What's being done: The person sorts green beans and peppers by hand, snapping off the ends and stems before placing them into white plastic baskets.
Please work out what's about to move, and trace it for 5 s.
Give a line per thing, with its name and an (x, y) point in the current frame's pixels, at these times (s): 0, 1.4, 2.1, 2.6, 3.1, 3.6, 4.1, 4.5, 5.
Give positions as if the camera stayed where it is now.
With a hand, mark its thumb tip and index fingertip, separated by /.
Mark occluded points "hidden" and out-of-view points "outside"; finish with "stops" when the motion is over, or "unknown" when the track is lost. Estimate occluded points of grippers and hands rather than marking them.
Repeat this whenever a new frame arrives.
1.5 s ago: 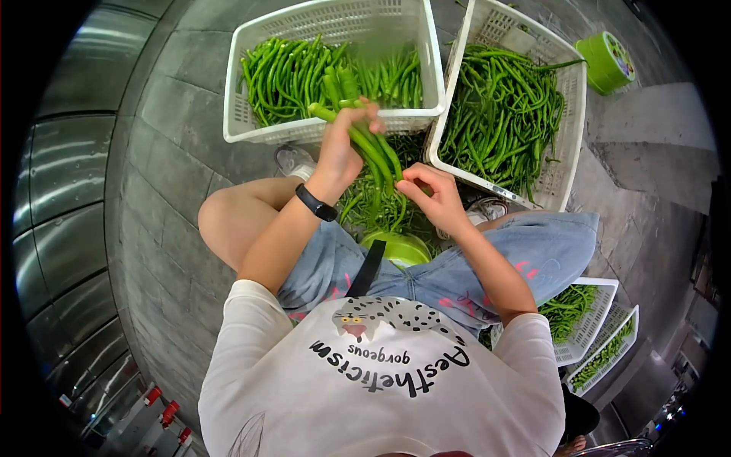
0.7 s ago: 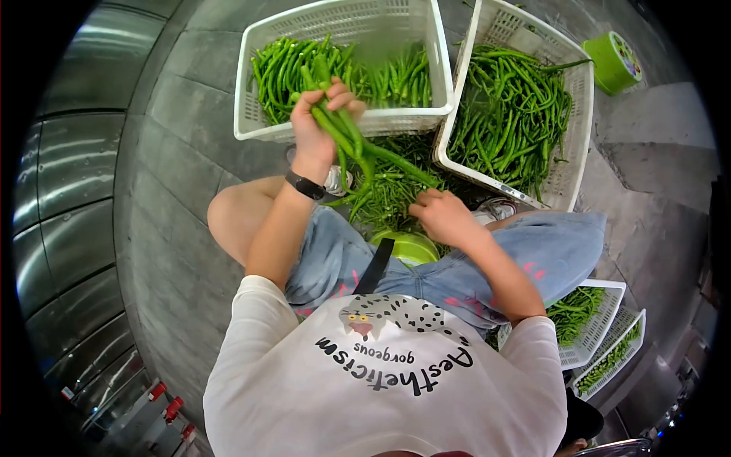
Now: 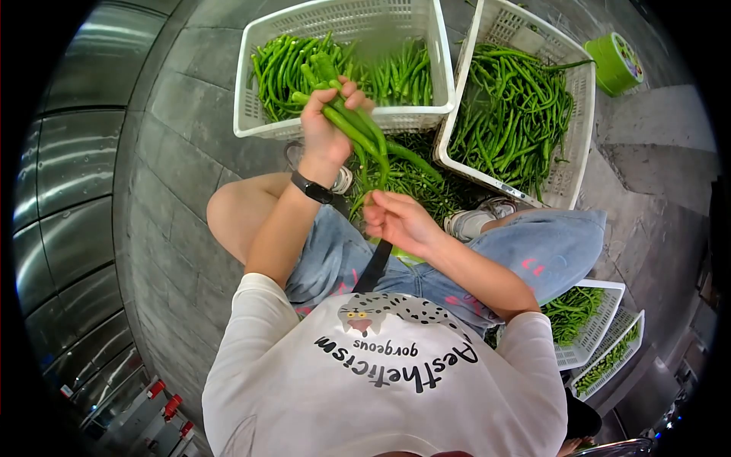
bunch of long green peppers: (352, 122) (353, 119) (405, 143) (416, 155) (412, 156) (386, 29) (347, 65) hidden hidden
left hand: (332, 90)/(341, 82) (338, 89)/(341, 88) (409, 125)/(425, 124) (419, 153)/(431, 147) (420, 154)/(433, 156) (363, 170)/(345, 153) (362, 168)/(361, 147) (378, 165)/(380, 146) (410, 186)/(420, 164)
right hand: (381, 190)/(367, 202) (405, 190)/(405, 184) (423, 156)/(418, 156) (419, 158)/(418, 143) (401, 179)/(398, 158) (372, 58)/(378, 43) (353, 70)/(349, 73) (375, 38)/(359, 31) (509, 131)/(524, 133)

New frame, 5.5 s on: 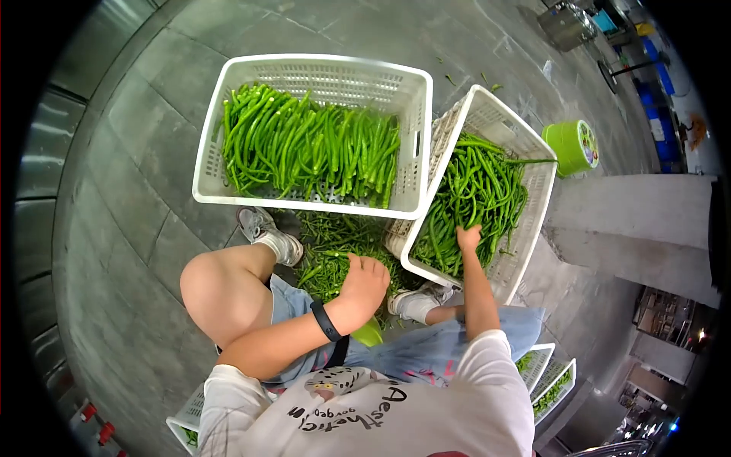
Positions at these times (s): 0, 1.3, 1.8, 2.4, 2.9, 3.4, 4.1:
bunch of long green peppers: hidden (404, 293) (398, 298) (393, 308) (395, 311) (399, 312) (351, 246)
left hand: (371, 285)/(382, 265) (429, 289)/(439, 280) (431, 288)/(434, 272) (429, 310)/(431, 296) (431, 315)/(435, 300) (435, 319)/(433, 307) (350, 200)/(349, 192)
right hand: (459, 226)/(472, 227) (445, 266)/(440, 259) (439, 276)/(438, 271) (450, 281)/(446, 277) (453, 271)/(446, 279) (456, 272)/(449, 276) (406, 323)/(398, 308)

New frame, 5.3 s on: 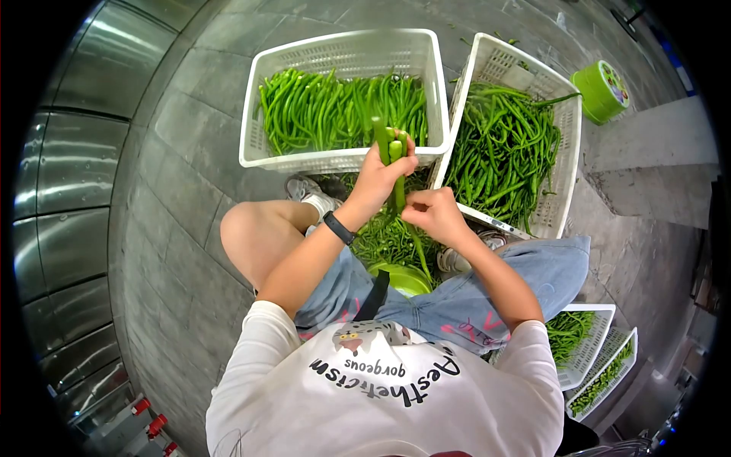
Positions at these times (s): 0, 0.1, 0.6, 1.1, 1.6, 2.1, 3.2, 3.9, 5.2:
bunch of long green peppers: (394, 171) (392, 172) (381, 168) (376, 167) (378, 168) (381, 162) (345, 150) (369, 167) (425, 200)
left hand: (415, 160)/(409, 146) (411, 155)/(406, 142) (383, 138)/(376, 125) (382, 148)/(377, 132) (377, 128)/(378, 141) (354, 128)/(364, 140) (314, 106)/(317, 116) (351, 109)/(367, 122) (446, 205)/(438, 188)
right hand: (407, 212)/(410, 209) (407, 209)/(407, 210) (423, 184)/(414, 189) (410, 213)/(414, 204) (424, 191)/(424, 183) (409, 198)/(412, 193) (428, 201)/(427, 198) (414, 215)/(420, 210) (412, 225)/(408, 217)

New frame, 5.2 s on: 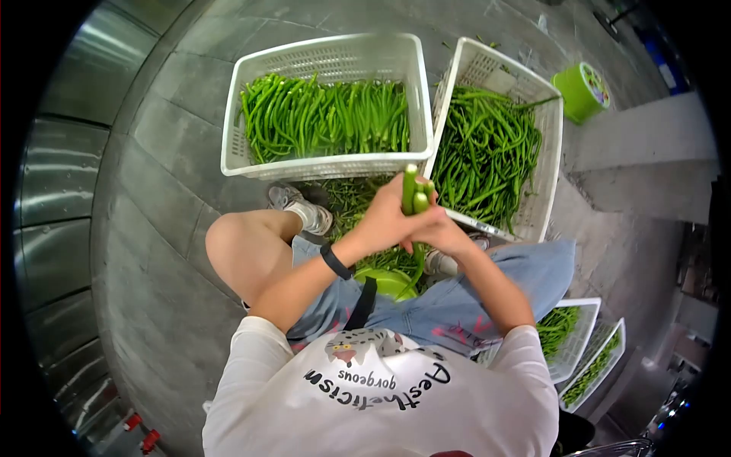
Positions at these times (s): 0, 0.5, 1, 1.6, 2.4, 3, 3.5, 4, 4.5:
bunch of long green peppers: (416, 208) (373, 89) hidden hidden hidden hidden hidden hidden hidden
bunch of long green peppers: hidden hidden hidden hidden hidden hidden (492, 167) (561, 160) (430, 168)
left hand: (437, 212)/(428, 196) (366, 221)/(366, 213) (371, 216)/(371, 200) (386, 212)/(387, 198) (382, 221)/(382, 198) (382, 229)/(380, 205) (382, 206)/(384, 196) (448, 225)/(443, 212) (432, 160)/(441, 145)
right hand: (403, 232)/(399, 225) (367, 99)/(363, 101) (431, 65)/(426, 57) (457, 147)/(460, 154) (459, 169)/(465, 173) (459, 175)/(463, 178) (492, 152)/(491, 154) (557, 153)/(563, 149) (450, 170)/(435, 158)

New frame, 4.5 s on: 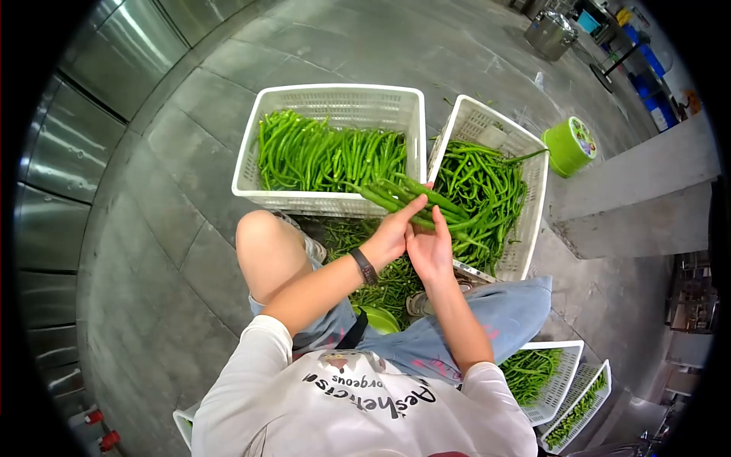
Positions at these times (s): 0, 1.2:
bunch of long green peppers: (420, 206) (388, 226)
left hand: (422, 198)/(431, 187) (397, 245)/(400, 222)
right hand: (437, 209)/(425, 198) (410, 243)/(413, 231)

